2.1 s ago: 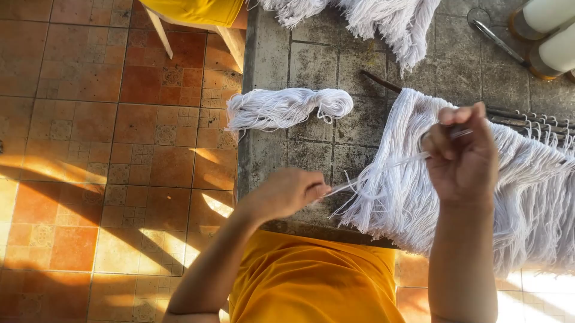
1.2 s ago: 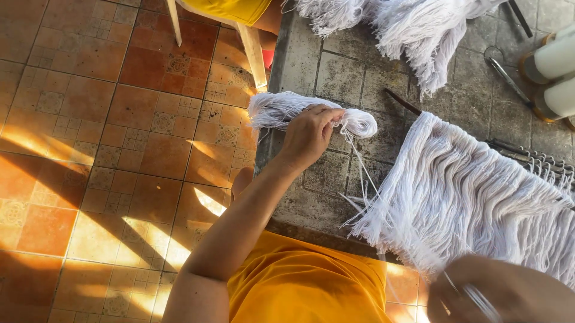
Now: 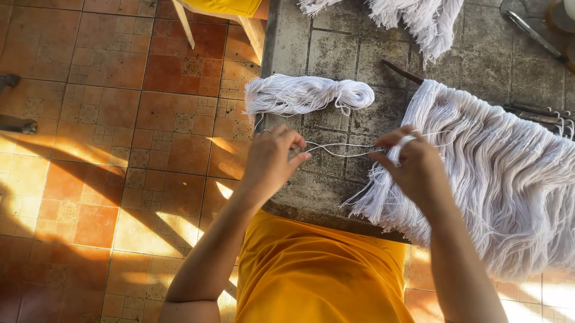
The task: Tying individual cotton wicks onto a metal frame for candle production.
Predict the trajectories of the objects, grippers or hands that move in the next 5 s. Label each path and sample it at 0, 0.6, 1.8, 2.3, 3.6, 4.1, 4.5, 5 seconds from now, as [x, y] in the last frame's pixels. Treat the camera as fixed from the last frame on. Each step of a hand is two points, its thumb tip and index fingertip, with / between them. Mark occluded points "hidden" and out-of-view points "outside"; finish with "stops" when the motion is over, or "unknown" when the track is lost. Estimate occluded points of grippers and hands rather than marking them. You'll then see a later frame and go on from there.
bunch of knotted white wicks: [406, 142] [334, 142] [398, 117] [405, 148] [421, 128] [412, 123] [392, 130] [408, 136]
single white cotton wick: [340, 149] [312, 144] [356, 128] [341, 143] [388, 134] [378, 130] [369, 133] [362, 131]
left hand: [303, 155]/[302, 151] [305, 150]/[297, 151] [343, 132]/[348, 129] [370, 146]/[376, 147] [378, 142]/[381, 140] [368, 132]/[369, 133] [366, 137]/[364, 137] [350, 126]/[351, 127]
right hand: [375, 157]/[393, 167] [312, 159]/[311, 140] [361, 128]/[362, 124] [366, 152]/[359, 146] [386, 142]/[391, 141] [393, 131]/[387, 130] [376, 134]/[367, 144] [380, 140]/[377, 144]

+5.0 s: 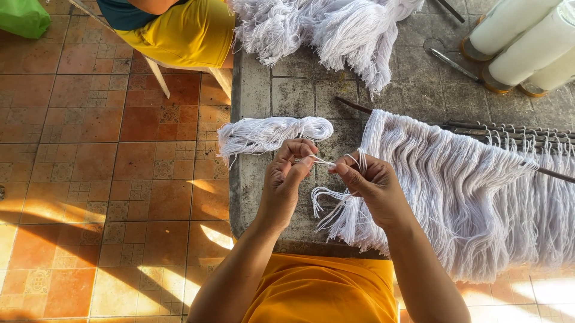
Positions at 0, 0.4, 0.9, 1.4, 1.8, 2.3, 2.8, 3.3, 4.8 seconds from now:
bunch of knotted white wicks: [361, 161] [375, 162] [374, 144] [364, 143] [359, 147] [372, 155] [376, 167] [335, 126] [339, 135]
single white cotton wick: [322, 161] [325, 161] [335, 157] hidden hidden hidden hidden hidden hidden
left hand: [309, 158]/[311, 159] [311, 159]/[314, 162] [326, 160]/[325, 157] [355, 158]/[346, 142] [345, 156]/[340, 159] [288, 178]/[280, 182] [334, 197]/[337, 201] [288, 137]/[293, 130] [308, 150]/[314, 145]
right hand: [339, 167]/[338, 171] [342, 164]/[346, 169] [339, 160]/[341, 159] [391, 134]/[339, 123] [382, 135]/[349, 119] [413, 126]/[396, 130] [410, 123]/[403, 126] [318, 137]/[318, 129] [324, 147]/[326, 146]

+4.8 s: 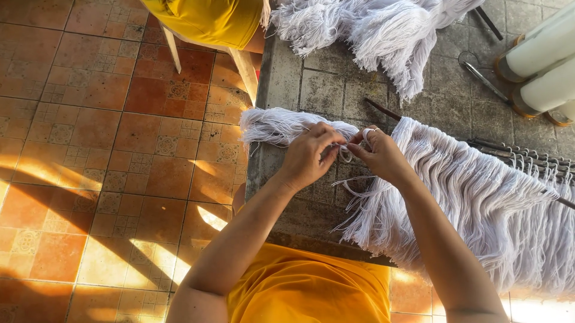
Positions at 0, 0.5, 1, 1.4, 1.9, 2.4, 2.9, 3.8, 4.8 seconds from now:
bunch of knotted white wicks: [367, 136] [375, 131] [401, 145] [485, 288] [538, 174] [437, 162] [453, 157] [453, 157] [381, 186]
single white cotton wick: [346, 151] [354, 139] [365, 148] [361, 183] [406, 208] [393, 190] [357, 177] [352, 169] [354, 183]
left hand: [335, 147]/[342, 143] [340, 147]/[350, 144] [335, 146]/[339, 139] [337, 141]/[343, 130] [333, 222]/[336, 231] [369, 200]/[384, 193] [284, 174]/[283, 171] [277, 168]/[272, 172] [352, 192]/[351, 176]
right hand: [350, 146]/[351, 145] [357, 136]/[357, 138] [377, 158]/[374, 154] [419, 220]/[402, 218] [488, 180]/[496, 171] [403, 173]/[407, 172] [425, 163]/[429, 165] [425, 160]/[431, 162] [354, 196]/[355, 191]

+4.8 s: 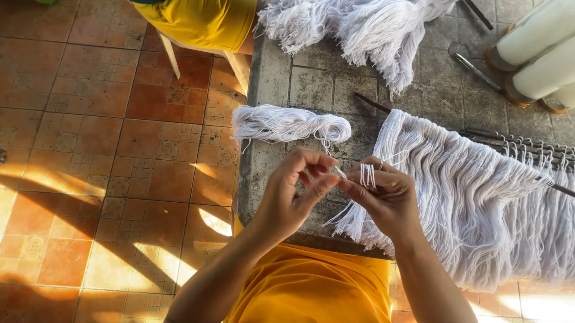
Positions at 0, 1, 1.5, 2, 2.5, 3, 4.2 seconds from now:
bunch of knotted white wicks: [367, 175] [379, 167] [466, 154] [371, 158] [390, 174] [389, 163] [381, 169]
single white cotton wick: [339, 172] [352, 181] [350, 146] [340, 172] [339, 196] [364, 172] [352, 162]
left hand: [334, 180]/[334, 166] [353, 190]/[361, 164] [314, 158]/[316, 154] [332, 188]/[335, 189] [353, 182]/[357, 179] [356, 176]/[352, 174] [348, 166]/[348, 165]
right hand: [340, 186]/[342, 182] [352, 167]/[359, 169] [441, 137]/[437, 149] [339, 166]/[341, 160] [354, 187]/[357, 182] [359, 174]/[364, 173] [356, 170]/[348, 168]

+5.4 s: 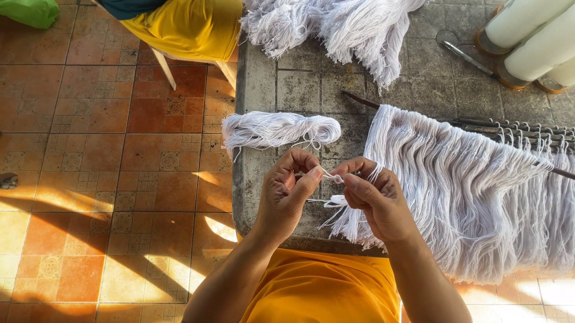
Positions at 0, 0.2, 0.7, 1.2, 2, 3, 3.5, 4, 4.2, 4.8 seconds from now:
bunch of knotted white wicks: [375, 173] [379, 174] [384, 174] [365, 163] [361, 175] [345, 133] [336, 132] [407, 178] [417, 142] [356, 161]
single white cotton wick: hidden hidden hidden hidden hidden hidden [309, 143] [360, 265] [354, 162] [307, 182]
left hand: [318, 170]/[318, 173] [319, 169]/[320, 172] [316, 166]/[316, 171] [324, 177]/[321, 177] [350, 180]/[348, 155] [304, 134]/[306, 132] [293, 133]/[300, 129] [322, 141]/[351, 129] [332, 177]/[350, 166] [274, 182]/[271, 179]
right hand: [347, 178]/[338, 174] [345, 181]/[339, 177] [346, 177]/[341, 174] [329, 174]/[328, 174] [378, 166]/[339, 161] [327, 147]/[326, 140] [318, 145]/[315, 142] [364, 188]/[365, 185] [380, 149]/[381, 146] [335, 188]/[339, 180]

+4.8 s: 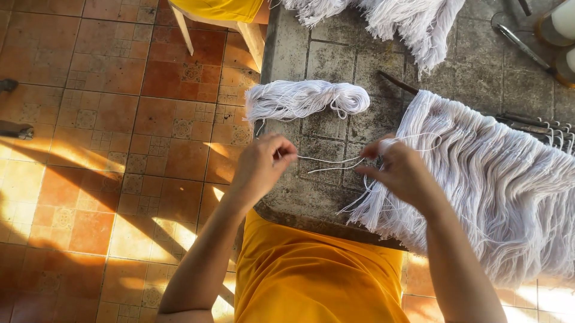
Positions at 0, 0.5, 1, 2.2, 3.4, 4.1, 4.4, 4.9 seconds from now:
bunch of knotted white wicks: [386, 146] [344, 152] [344, 151] [387, 143] [423, 152] [414, 155] [406, 147] [408, 158]
single white cotton wick: [331, 163] [311, 162] [305, 172] [355, 151] [387, 160] [386, 152] [382, 153] [363, 153]
left hand: [295, 160]/[292, 156] [286, 150]/[279, 150] [282, 184]/[274, 177] [351, 153]/[355, 152] [391, 175]/[374, 158] [382, 158]/[389, 151] [374, 158]/[371, 157] [349, 150]/[351, 153]
right hand: [359, 173]/[364, 165] [326, 175]/[329, 160] [325, 172]/[330, 162] [356, 152]/[359, 148] [375, 154]/[380, 146] [390, 155]/[381, 161] [391, 146]/[376, 157] [383, 161]/[380, 165]

